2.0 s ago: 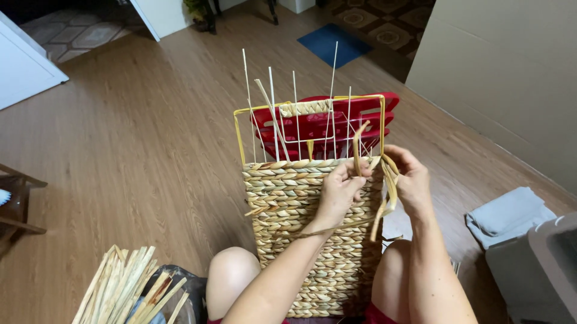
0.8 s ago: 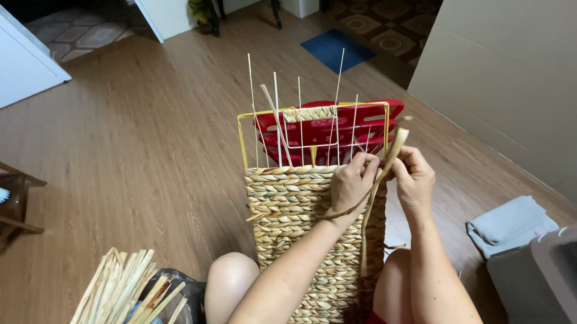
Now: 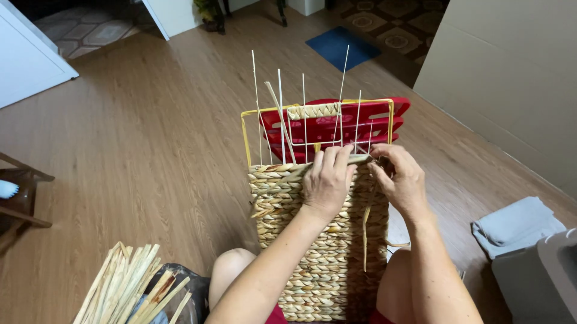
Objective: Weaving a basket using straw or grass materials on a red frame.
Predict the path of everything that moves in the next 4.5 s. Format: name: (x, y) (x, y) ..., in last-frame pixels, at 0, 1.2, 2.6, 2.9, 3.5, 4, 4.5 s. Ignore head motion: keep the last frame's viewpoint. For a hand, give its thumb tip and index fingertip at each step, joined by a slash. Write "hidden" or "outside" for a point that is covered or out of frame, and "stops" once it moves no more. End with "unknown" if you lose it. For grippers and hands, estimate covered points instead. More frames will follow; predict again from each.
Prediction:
straw strand with dark tip: (293, 178) (263, 183) (311, 184) stops
short tan straw strand: (366, 221) hidden (320, 198) (324, 193) (325, 195) (322, 198) (323, 199)
long tapered straw strand: hidden hidden hidden hidden (144, 318) (156, 265) (71, 301)
left hand: (356, 167)/(351, 146) (358, 158)/(353, 157) (187, 238)/(181, 232) (163, 323)/(155, 313) (146, 316)/(142, 306) (173, 259)/(180, 241) (65, 293)/(79, 282)

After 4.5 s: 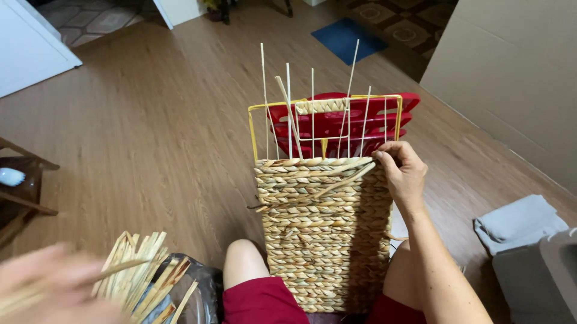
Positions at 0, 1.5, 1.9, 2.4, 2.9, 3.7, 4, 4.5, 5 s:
straw strand with dark tip: (316, 176) hidden hidden (303, 139) (307, 151) hidden hidden hidden hidden
long tapered straw strand: (81, 279) (285, 181) (281, 187) (280, 189) (273, 226) (269, 209) (256, 194) (279, 125) (262, 165)
left hand: (75, 271)/(88, 261) (373, 158)/(367, 151) (358, 163)/(357, 157) (371, 160)/(360, 156) (360, 146)/(363, 143) (355, 184)/(350, 166) (347, 157)/(349, 155) (359, 149)/(348, 145) (367, 159)/(365, 158)
right hand: (380, 151)/(381, 148) (380, 149)/(383, 143) (385, 140)/(389, 134) (367, 151)/(368, 144) (374, 145)/(372, 141) (362, 149)/(368, 146) (377, 140)/(374, 138) (360, 151)/(362, 142) (364, 146)/(362, 141)

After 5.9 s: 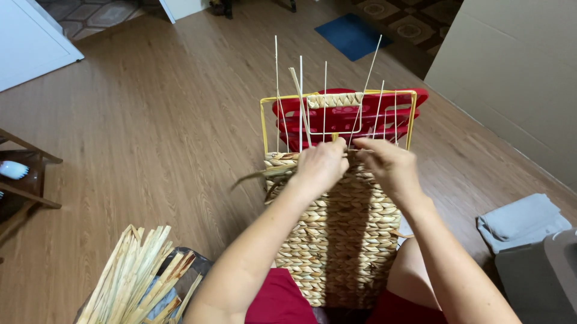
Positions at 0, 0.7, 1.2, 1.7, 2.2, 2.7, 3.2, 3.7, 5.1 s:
long tapered straw strand: (279, 171) (272, 198) (286, 193) (275, 194) (279, 152) (283, 109) (273, 99) (317, 141) (291, 175)
left hand: (342, 159)/(337, 155) (349, 145)/(349, 151) (348, 156)/(347, 145) (341, 166)/(335, 155) (323, 149)/(315, 146) (337, 167)/(332, 162) (327, 140)/(330, 137) (312, 145)/(315, 148) (257, 182)/(262, 180)
right hand: (362, 153)/(360, 139) (356, 145)/(360, 138) (349, 148)/(344, 141) (351, 143)/(355, 139) (338, 159)/(337, 144) (343, 146)/(346, 139) (341, 159)/(333, 150) (341, 160)/(336, 146) (342, 165)/(338, 148)

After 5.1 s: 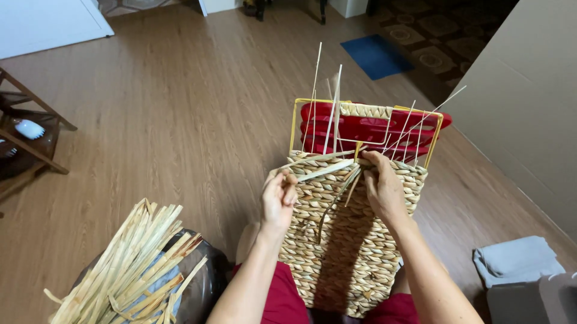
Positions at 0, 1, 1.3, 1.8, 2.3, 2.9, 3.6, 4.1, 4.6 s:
long tapered straw strand: (316, 173) (276, 187) (266, 196) (268, 196) (275, 194) (299, 188) (293, 192) (306, 186) (267, 189)
broad straw strand with brown end: hidden hidden hidden hidden hidden hidden (178, 268) (231, 185) (288, 181)
left hand: (282, 175)/(287, 174) (341, 166)/(336, 157) (350, 163)/(340, 157) (342, 155)/(342, 146) (341, 162)/(343, 151) (235, 202)/(231, 195) (189, 265)/(182, 259) (239, 195)/(245, 174) (342, 159)/(341, 152)
right hand: (367, 171)/(367, 154) (354, 168)/(353, 150) (346, 161)/(346, 150) (352, 154)/(353, 147) (348, 159)/(342, 148) (347, 155)/(351, 152) (346, 153)/(348, 151) (347, 153)/(350, 149) (356, 160)/(361, 154)

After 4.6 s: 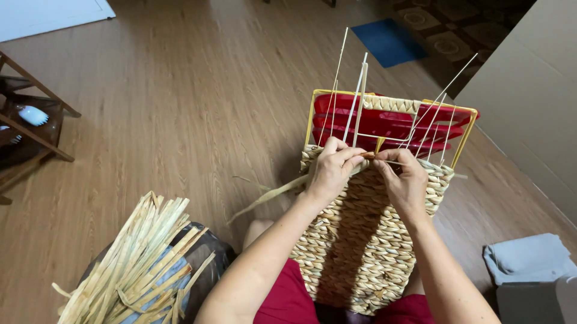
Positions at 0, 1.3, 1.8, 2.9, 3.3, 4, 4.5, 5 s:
long tapered straw strand: (279, 188) (289, 184) (301, 117) (341, 115) (306, 106) (285, 143) (340, 165) (321, 181)
broad straw strand with brown end: (302, 180) (298, 180) (263, 169) (323, 198) (344, 168) (291, 138) (266, 127) (297, 127)
left hand: (362, 159)/(362, 151) (348, 164)/(348, 158) (356, 148)/(343, 147) (343, 155)/(344, 140) (349, 171)/(344, 151) (357, 153)/(350, 151) (345, 141)/(343, 142) (322, 148)/(320, 133)
right hand: (377, 161)/(383, 155) (372, 142)/(377, 139) (358, 146)/(361, 139) (359, 151)/(356, 144) (358, 145)/(363, 144) (352, 149)/(357, 142) (357, 143)/(359, 137) (343, 150)/(340, 144)

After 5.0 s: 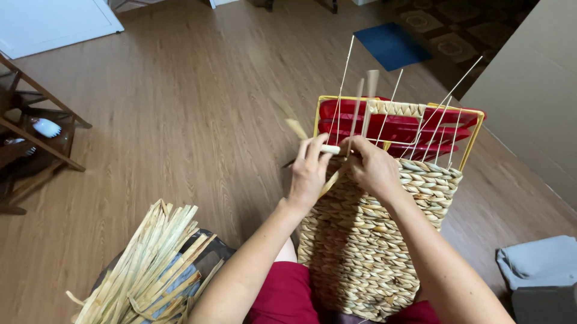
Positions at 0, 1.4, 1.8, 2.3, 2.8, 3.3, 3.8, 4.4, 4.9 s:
woven straw basket on wire frame: (377, 212) (376, 209) (374, 208) (372, 208) (372, 205) (374, 207) (375, 205) (374, 206) (367, 202)
long tapered straw strand: (327, 186) (311, 114) hidden hidden hidden hidden hidden hidden hidden
broad straw strand with brown end: (302, 133) (268, 159) (291, 182) (314, 165) (266, 162) (267, 112) (253, 164) (247, 128) (264, 146)
left hand: (328, 154)/(326, 138) (335, 133)/(335, 125) (323, 144)/(334, 142) (309, 147)/(302, 145) (315, 150)/(310, 142) (322, 142)/(327, 133) (317, 145)/(320, 131) (317, 156)/(302, 143) (299, 150)/(304, 145)
right hand: (349, 155)/(345, 149) (344, 144)/(348, 136) (339, 141)/(338, 137) (334, 138)/(338, 134) (325, 155)/(322, 141) (329, 140)/(330, 130) (327, 141)/(325, 134) (326, 137)/(330, 134) (319, 134)/(319, 129)

